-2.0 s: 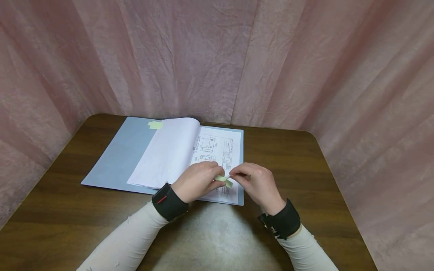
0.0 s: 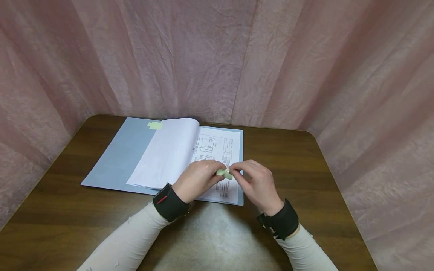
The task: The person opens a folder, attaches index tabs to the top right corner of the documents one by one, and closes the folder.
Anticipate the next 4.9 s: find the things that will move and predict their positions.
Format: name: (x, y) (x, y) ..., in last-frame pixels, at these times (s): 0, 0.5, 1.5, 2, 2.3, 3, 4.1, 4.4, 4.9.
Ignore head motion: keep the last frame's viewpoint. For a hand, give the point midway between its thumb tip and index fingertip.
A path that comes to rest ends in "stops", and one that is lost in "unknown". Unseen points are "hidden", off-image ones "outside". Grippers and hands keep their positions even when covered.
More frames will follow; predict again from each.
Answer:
pad of light green index tabs: (224, 174) (223, 175) (223, 177) (213, 178) (208, 190) (209, 210) stops
single light green index tab: hidden hidden (229, 170) (239, 168) (242, 169) (245, 171) (246, 171) (245, 169) (243, 164)
left hand: (223, 176) (224, 178) (224, 179) (212, 180) (207, 191) (205, 210) (206, 201) (207, 187) (206, 186)
right hand: (229, 171) (226, 178) (230, 171) (240, 170) (242, 170) (241, 172) (243, 171) (244, 170) (243, 166)

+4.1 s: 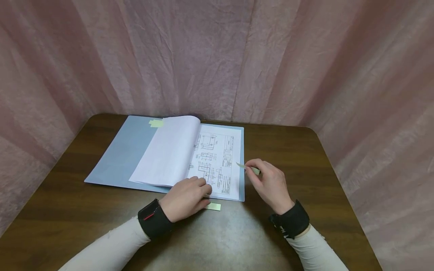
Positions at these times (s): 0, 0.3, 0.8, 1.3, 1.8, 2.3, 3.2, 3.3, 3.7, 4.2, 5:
single light green index tab: (247, 168) (246, 166) (244, 161) (247, 148) (243, 138) (241, 134) (241, 135) (241, 135) (240, 135) (240, 135) hidden
left hand: (207, 198) (208, 184) stops
right hand: (244, 169) (244, 168) (243, 164) (248, 148) (243, 135) (241, 134) (240, 136) stops

